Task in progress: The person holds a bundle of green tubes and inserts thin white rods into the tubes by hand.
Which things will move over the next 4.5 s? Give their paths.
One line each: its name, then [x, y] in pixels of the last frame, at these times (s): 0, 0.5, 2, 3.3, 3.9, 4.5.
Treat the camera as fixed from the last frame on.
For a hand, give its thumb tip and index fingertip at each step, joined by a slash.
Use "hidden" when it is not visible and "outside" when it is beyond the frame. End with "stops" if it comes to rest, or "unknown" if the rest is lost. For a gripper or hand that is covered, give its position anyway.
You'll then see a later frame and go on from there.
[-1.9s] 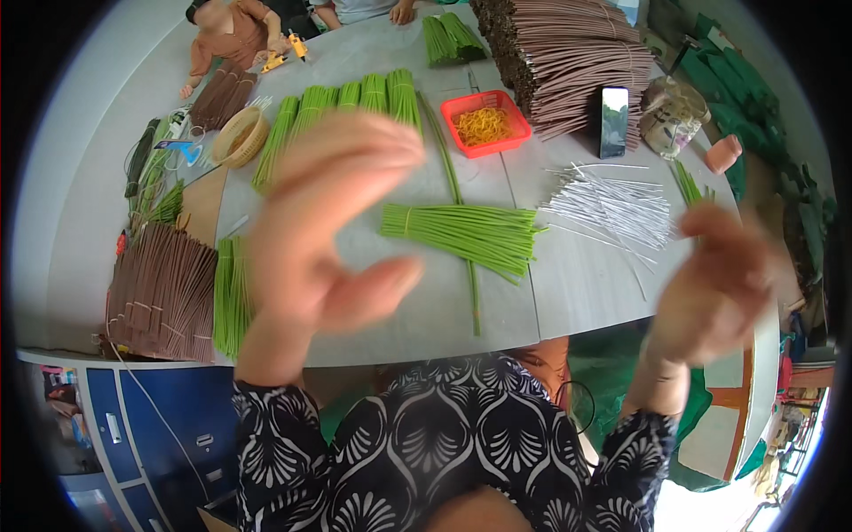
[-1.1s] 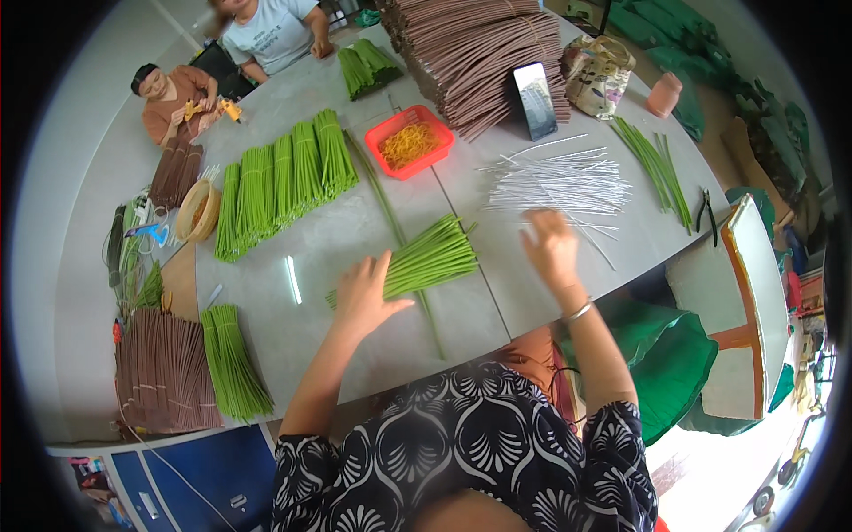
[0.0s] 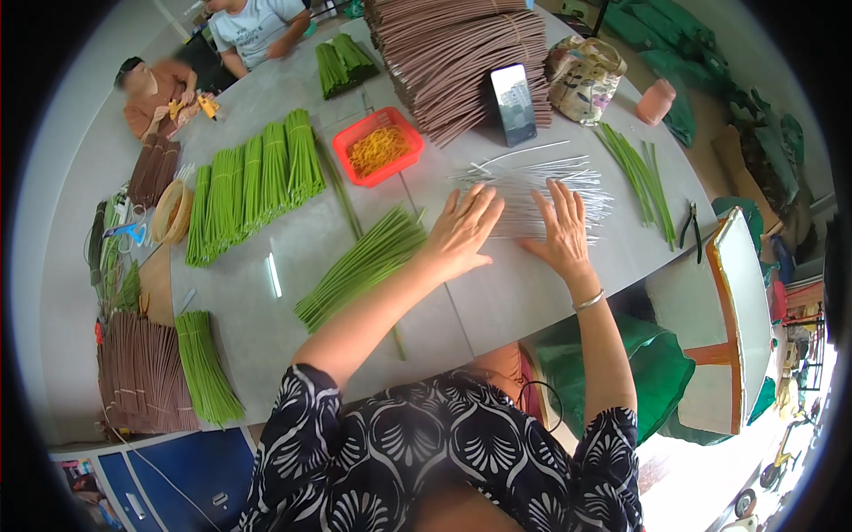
banded bundle of green tubes: [362, 267] [362, 267] [362, 267] [282, 320] [209, 363] [357, 294]
pile of thin white rods: [532, 199] [558, 192] [496, 259] [509, 223] stops
small bunch of white rods: hidden hidden hidden [403, 279] [295, 344] [217, 299]
left hand: [491, 258]/[499, 203] [537, 193]/[539, 159] [415, 298]/[412, 282] [300, 334]/[279, 300] [222, 372]/[210, 342] [117, 259]/[108, 255]
right hand: [526, 235]/[535, 191] [562, 188]/[566, 160] [454, 288]/[438, 270] [401, 279]/[390, 270] [291, 344]/[291, 339] [217, 299]/[213, 290]

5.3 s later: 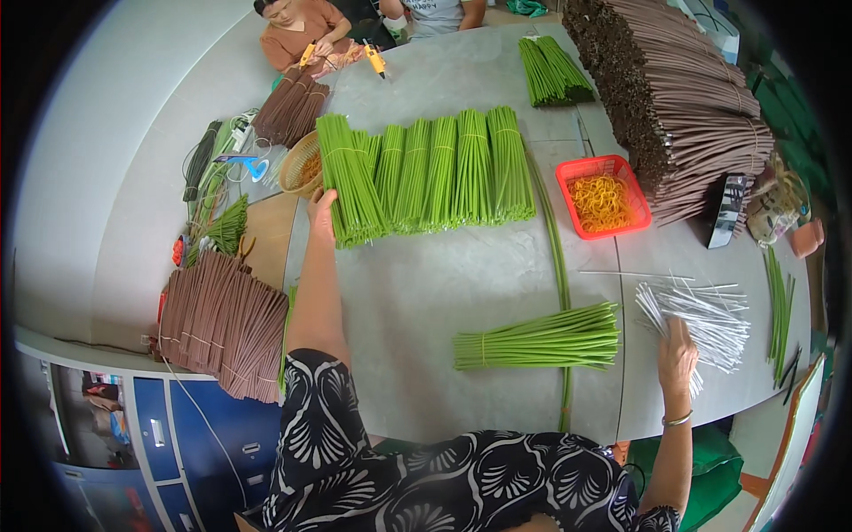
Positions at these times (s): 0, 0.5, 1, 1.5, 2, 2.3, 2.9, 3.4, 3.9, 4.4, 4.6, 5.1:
banded bundle of green tubes: [538, 342] [538, 342] [538, 342] [654, 476] [654, 442] [651, 436] [657, 422] [661, 423] [654, 433] [663, 432] [659, 434] [665, 443]
banded bundle of green tubes: [349, 180] [405, 186] stops
small bunch of white rods: [670, 338] [689, 424] [695, 488] [704, 486] [703, 463] [703, 459] [701, 441] [696, 447] [691, 462] [694, 458] [693, 461] [693, 468]
left hand: [334, 189]/[336, 181] [406, 223]/[378, 184] [653, 504]/[678, 489] [659, 488]/[671, 481] [663, 460]/[668, 456] [669, 446]/[669, 439] [672, 437]/[675, 430] [673, 440]/[678, 432] [666, 452]/[668, 444] [673, 451]/[677, 444] [670, 452]/[673, 445] [675, 457]/[677, 452]
right hand: [665, 339]/[670, 324] [685, 427]/[692, 418] [689, 484]/[694, 484] [701, 483]/[703, 482] [701, 463]/[703, 460] [698, 456]/[702, 454] [696, 437]/[703, 429] [691, 444]/[696, 437] [684, 461]/[692, 454] [687, 456]/[695, 449] [686, 459]/[694, 452] [684, 466]/[692, 461]

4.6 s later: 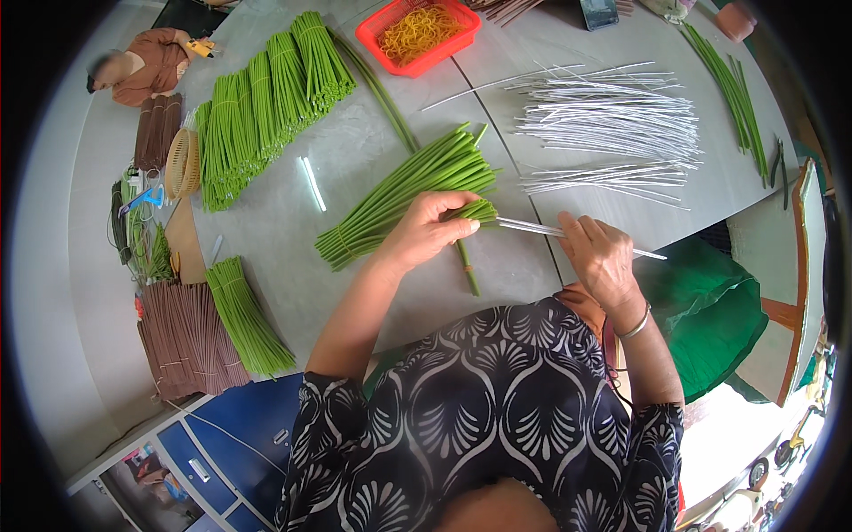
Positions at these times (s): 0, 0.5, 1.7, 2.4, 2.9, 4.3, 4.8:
banded bundle of green tubes: [405, 197] [424, 208] [387, 198] [416, 193] [420, 199] [419, 193] [403, 192]
small bunch of white rods: [583, 238] [598, 257] [572, 224] [590, 233] [588, 240] [579, 241] [585, 228]
left hand: [476, 228]/[484, 213] [497, 234]/[505, 224] [465, 220]/[481, 204] [486, 224]/[496, 214] [487, 235]/[500, 226] [494, 233]/[499, 226] [482, 220]/[490, 209]
right hand: [566, 238]/[565, 216] [574, 256]/[578, 238] [556, 215]/[547, 186] [569, 227]/[558, 195] [562, 234]/[557, 202] [552, 260]/[541, 240] [568, 234]/[565, 216]

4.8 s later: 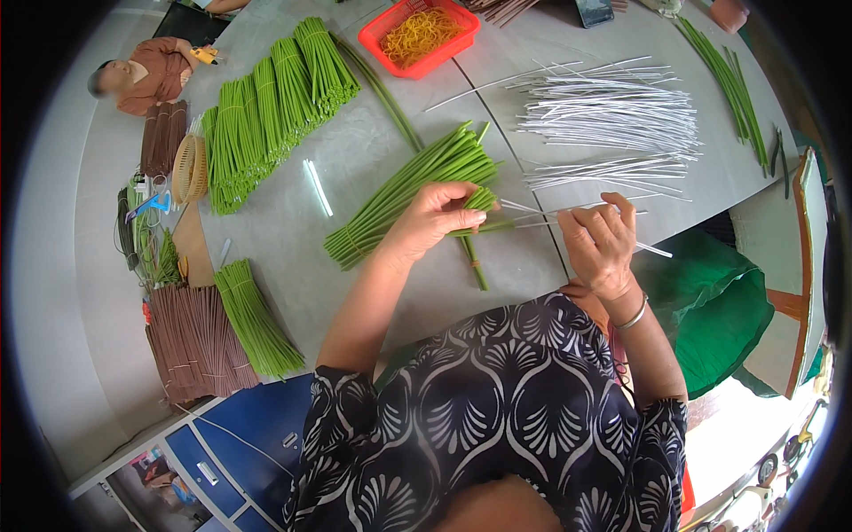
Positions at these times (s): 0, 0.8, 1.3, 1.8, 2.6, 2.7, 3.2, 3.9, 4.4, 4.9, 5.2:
banded bundle of green tubes: [409, 194] [424, 201] [420, 204] [424, 198] [431, 195] [431, 195] [426, 192] [386, 211] [375, 209] [383, 208] [393, 206]
small bunch of white rods: [583, 225] [600, 250] [592, 241] [596, 236] [598, 242] [596, 242] [603, 243] [542, 255] stops
small bunch of white rods: hidden hidden hidden hidden hidden hidden hidden [596, 178] [565, 206] [574, 216] [581, 226]
left hand: [485, 219]/[492, 209] [500, 231]/[500, 221] [496, 223]/[504, 215] [500, 219]/[509, 209] [514, 235]/[515, 225] [509, 224]/[507, 214] [481, 205]/[482, 198] [459, 210]/[459, 207] [449, 210]/[454, 201] [461, 212]/[456, 212] [470, 212]/[465, 212]
right hand: [567, 232]/[564, 214] [569, 259]/[564, 243] [566, 237]/[564, 220] [568, 230]/[564, 220] [555, 254]/[552, 239] [555, 253]/[550, 237] [551, 247]/[553, 234] [578, 185]/[572, 164] [551, 218]/[537, 192] [560, 228]/[548, 203] [568, 235]/[555, 214]

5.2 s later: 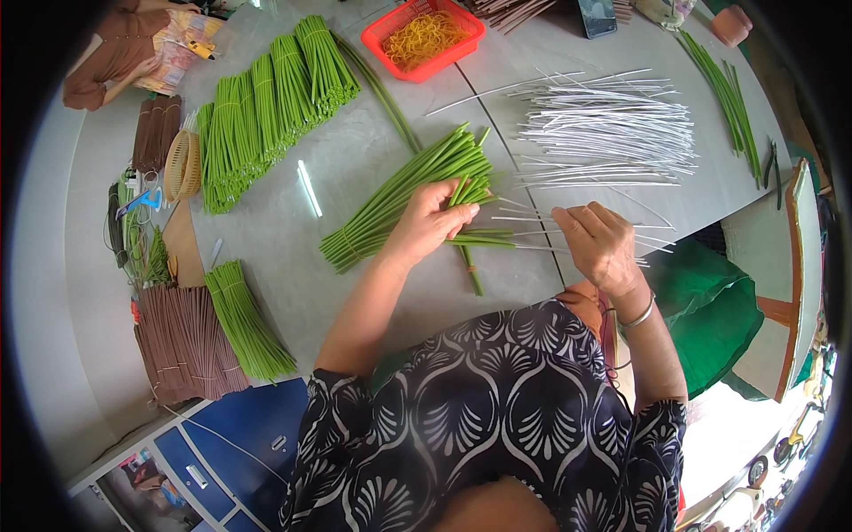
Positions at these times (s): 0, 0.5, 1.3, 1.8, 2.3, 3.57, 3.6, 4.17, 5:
banded bundle of green tubes: [405, 201] [410, 198] [416, 200] [414, 202] [416, 201] [405, 202] [405, 201] [415, 199] [425, 199]
small bunch of white rods: [583, 225] [566, 242] [578, 230] [570, 244] [580, 231] [564, 241] [564, 241] [564, 241] hidden
left hand: [479, 209]/[474, 209] [485, 225]/[478, 223] [484, 214]/[488, 203] [490, 228]/[489, 220] [486, 216]/[494, 204] [478, 209]/[485, 196] [478, 208]/[486, 195] [487, 211]/[498, 197] [495, 213]/[505, 200]
right hand: [570, 233]/[560, 212] [553, 248]/[542, 231] [564, 235]/[560, 216] [546, 253]/[540, 229] [566, 232]/[563, 211] [579, 192]/[574, 176] [579, 193]/[574, 177] [577, 206]/[574, 190] [562, 214]/[561, 201]

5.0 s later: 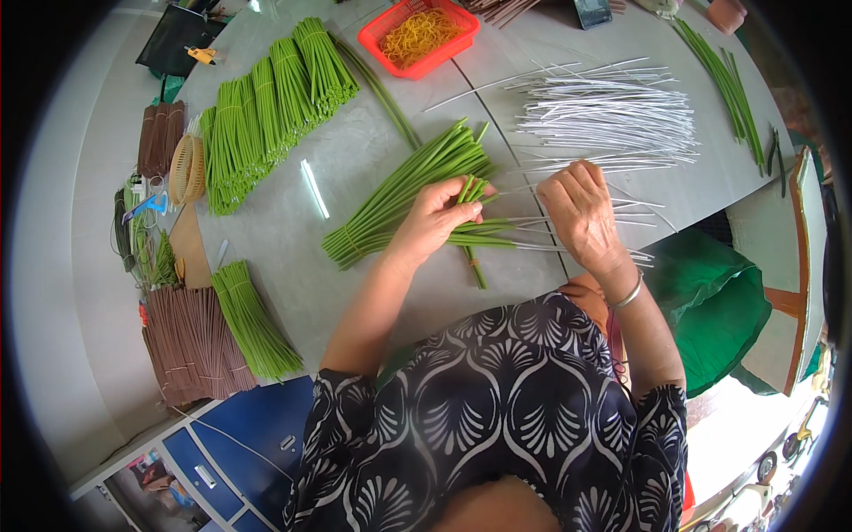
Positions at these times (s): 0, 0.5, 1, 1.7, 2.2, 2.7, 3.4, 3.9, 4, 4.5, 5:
left hand: [480, 207]/[490, 193] [489, 214]/[479, 213] [476, 196]/[484, 187] [479, 197]/[492, 184] [485, 209]/[479, 208] [471, 206]/[480, 199] [483, 211]/[481, 216] [487, 210]/[485, 214] [488, 213]/[484, 214] [471, 194]/[479, 198] [477, 191]/[490, 184]
right hand: [550, 205]/[547, 192] [535, 227]/[530, 214] [559, 187]/[554, 173] [552, 199]/[548, 184] [547, 208]/[542, 194] [558, 187]/[555, 172] [556, 199]/[550, 186] [552, 209]/[547, 196] [541, 218]/[536, 207] [563, 177]/[557, 164] [557, 189]/[553, 174]

